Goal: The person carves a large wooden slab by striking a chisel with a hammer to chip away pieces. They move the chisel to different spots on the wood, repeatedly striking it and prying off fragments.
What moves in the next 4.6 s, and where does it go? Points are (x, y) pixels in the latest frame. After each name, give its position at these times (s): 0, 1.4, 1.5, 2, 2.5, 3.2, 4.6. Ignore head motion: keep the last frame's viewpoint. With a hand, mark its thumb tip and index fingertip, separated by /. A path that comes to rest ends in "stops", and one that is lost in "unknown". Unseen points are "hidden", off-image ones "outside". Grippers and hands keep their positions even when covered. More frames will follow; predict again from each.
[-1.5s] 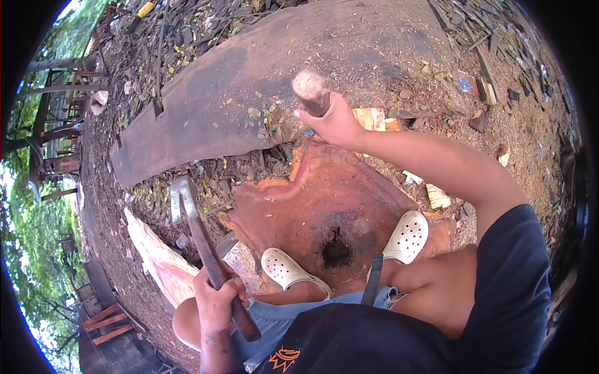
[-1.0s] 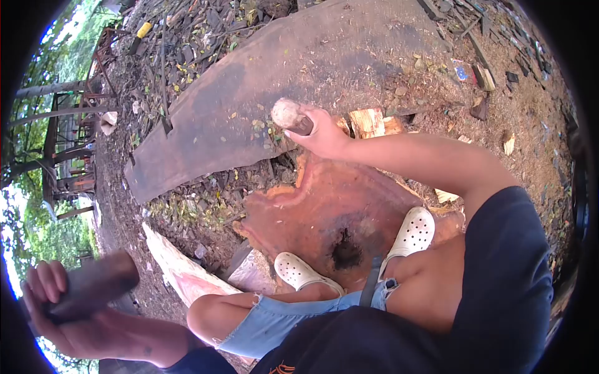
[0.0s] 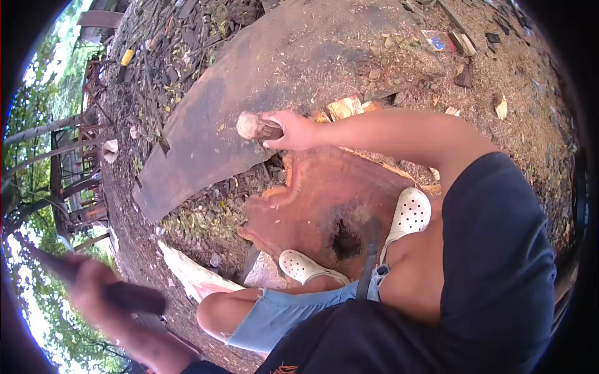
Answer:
claw hammer with dark wooden handle: (75, 274) (181, 229) (238, 202) (252, 199) (140, 281) (252, 207) (249, 235)
wooden-handled chisel: (267, 130) (265, 139) (268, 141) (271, 140) (273, 141) (278, 138) (349, 56)
left hand: (86, 259)/(87, 254) (207, 212)/(205, 207) (259, 222)/(257, 218) (264, 215)/(257, 217) (170, 238)/(168, 239) (272, 226)/(271, 230) (267, 256)/(265, 255)
right hand: (266, 144)/(263, 127) (269, 149)/(266, 135) (271, 151)/(267, 139) (273, 154)/(268, 140) (277, 153)/(267, 136) (279, 151)/(271, 136) (345, 32)/(348, 29)

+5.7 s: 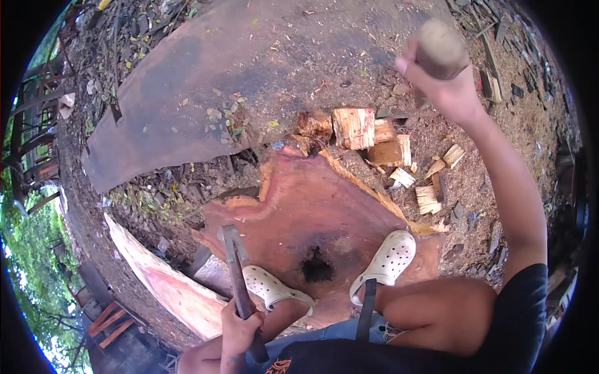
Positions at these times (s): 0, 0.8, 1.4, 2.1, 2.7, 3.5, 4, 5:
claw hammer with dark wooden handle: (240, 288) (251, 286) (250, 289) (257, 299) (263, 302) (255, 300) (201, 290) (236, 212)
wooden-handled chisel: (436, 64) (350, 66) (346, 59) (346, 85) (354, 100) (314, 107) (306, 117) (283, 118)
large orange wood chunk: (315, 125) (352, 130) (381, 135) stops
left hand: (261, 314)/(254, 311) (273, 313)/(267, 310) (271, 316)/(265, 312) (277, 320)/(271, 316) (283, 321)/(276, 318) (278, 321)/(268, 312) (242, 319)/(226, 305) (257, 257)/(242, 243)
right hand: (396, 69)/(400, 60) (330, 81)/(337, 71) (305, 70)/(314, 57) (315, 94)/(321, 86) (328, 115)/(333, 88) (293, 125)/(316, 94) (291, 131)/(294, 107) (289, 144)/(288, 118)

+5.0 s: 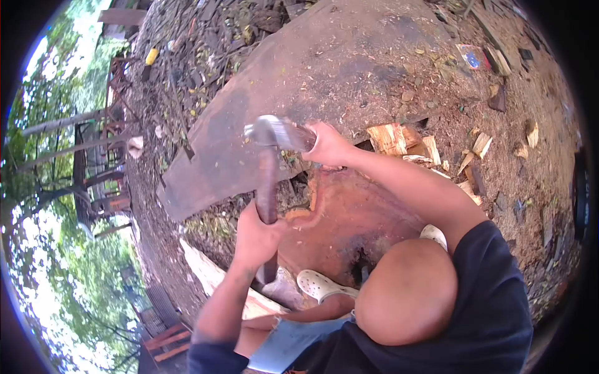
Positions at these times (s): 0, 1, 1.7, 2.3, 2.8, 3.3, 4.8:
claw hammer with dark wooden handle: (267, 192) (165, 261) (199, 253) (206, 263) (245, 236) (285, 230) (342, 266)
wooden-handled chisel: (300, 139) (305, 152) (304, 154) (307, 155) (310, 148) (310, 152) (375, 107)
left hand: (279, 219)/(272, 213) (185, 234)/(153, 231) (217, 266)/(211, 266) (228, 271)/(218, 266) (224, 275)/(213, 265) (280, 257)/(278, 257) (348, 285)/(337, 280)
right hand: (306, 155)/(305, 139) (307, 172)/(304, 157) (306, 166)/(305, 152) (308, 167)/(307, 153) (310, 165)/(310, 153) (310, 166)/(310, 155) (355, 104)/(362, 103)

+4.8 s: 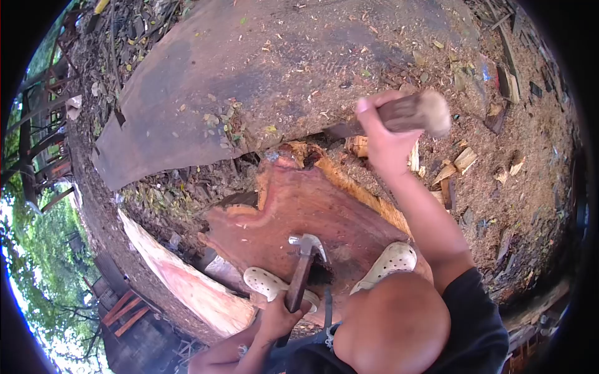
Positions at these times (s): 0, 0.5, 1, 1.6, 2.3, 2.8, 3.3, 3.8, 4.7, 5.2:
claw hammer with dark wooden handle: (298, 283) (303, 284) (303, 284) (296, 286) (196, 319) (216, 307) (244, 301) (240, 274) hidden (165, 372)
wooden-handled chisel: (388, 118) (374, 120) (414, 152) (341, 123) (266, 192) (290, 146) (312, 143) (314, 133) (288, 161) (379, 127)
left hand: (306, 308)/(292, 298) (311, 307)/(296, 293) (311, 307)/(294, 295) (298, 303)/(288, 291) (223, 341)/(214, 330) (220, 325)/(211, 318) (235, 328)/(212, 319) (219, 296)/(202, 303) unknown
right hand: (357, 103)/(369, 105) (338, 112)/(355, 116) (380, 133)/(400, 133) (300, 154)/(308, 114) (261, 215)/(263, 177) (286, 176)/(283, 139) (298, 173)/(295, 134) (301, 164)/(299, 126) (294, 190)/(291, 161) (358, 135)/(362, 118)

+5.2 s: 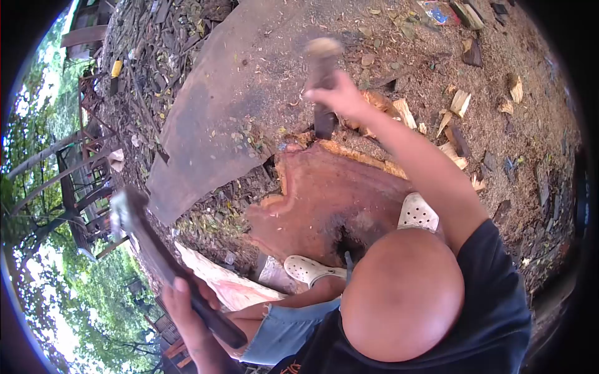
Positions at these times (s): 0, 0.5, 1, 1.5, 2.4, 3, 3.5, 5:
claw hammer with dark wooden handle: (168, 269) (205, 288) (184, 284) (192, 281) (193, 279) (141, 241) hidden (109, 289)
wooden-handled chisel: (324, 86) (271, 73) (219, 126) (241, 132) (231, 138) (227, 153) (231, 144) (234, 147)
left hand: (180, 279)/(192, 272) (209, 306)/(223, 298) (189, 319)/(210, 316) (196, 310)/(211, 297) (199, 309)/(212, 295) (170, 257)/(160, 249) (59, 344)/(56, 329) (129, 298)/(127, 290)
right hand: (308, 96)/(311, 86) (243, 83)/(256, 74) (205, 134)/(211, 129) (225, 143)/(233, 136) (217, 153)/(225, 143) (216, 170)/(218, 154) (226, 160)/(224, 145) (231, 166)/(227, 150)

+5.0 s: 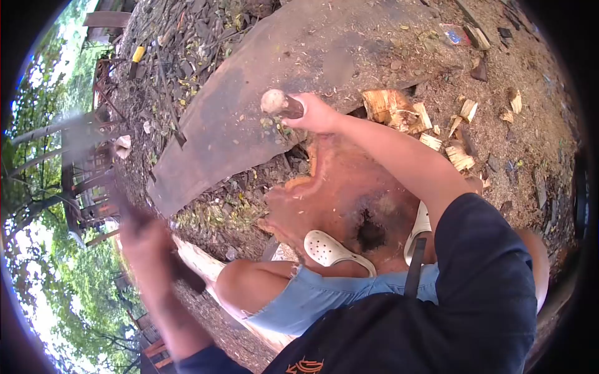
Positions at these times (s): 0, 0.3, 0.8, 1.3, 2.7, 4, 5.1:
claw hammer with dark wooden handle: (126, 210) (119, 232) (101, 290) (220, 234) (72, 239) (254, 171) (171, 207)
wooden-handled chisel: (289, 108) (290, 107) (317, 80) (327, 41) (299, 107) (298, 112) (299, 119)
left hand: (150, 225)/(149, 219) (160, 207)/(157, 205) (102, 269)/(100, 265) (234, 239)/(234, 237) (89, 221)/(88, 208) (278, 178)/(266, 179) (198, 186)/(188, 187)
right hand: (284, 123)/(280, 110) (285, 123)/(279, 110) (302, 86)/(306, 82) (306, 50)/(314, 49) (292, 117)/(297, 106) (300, 121)/(303, 108) (301, 126)/(303, 114)

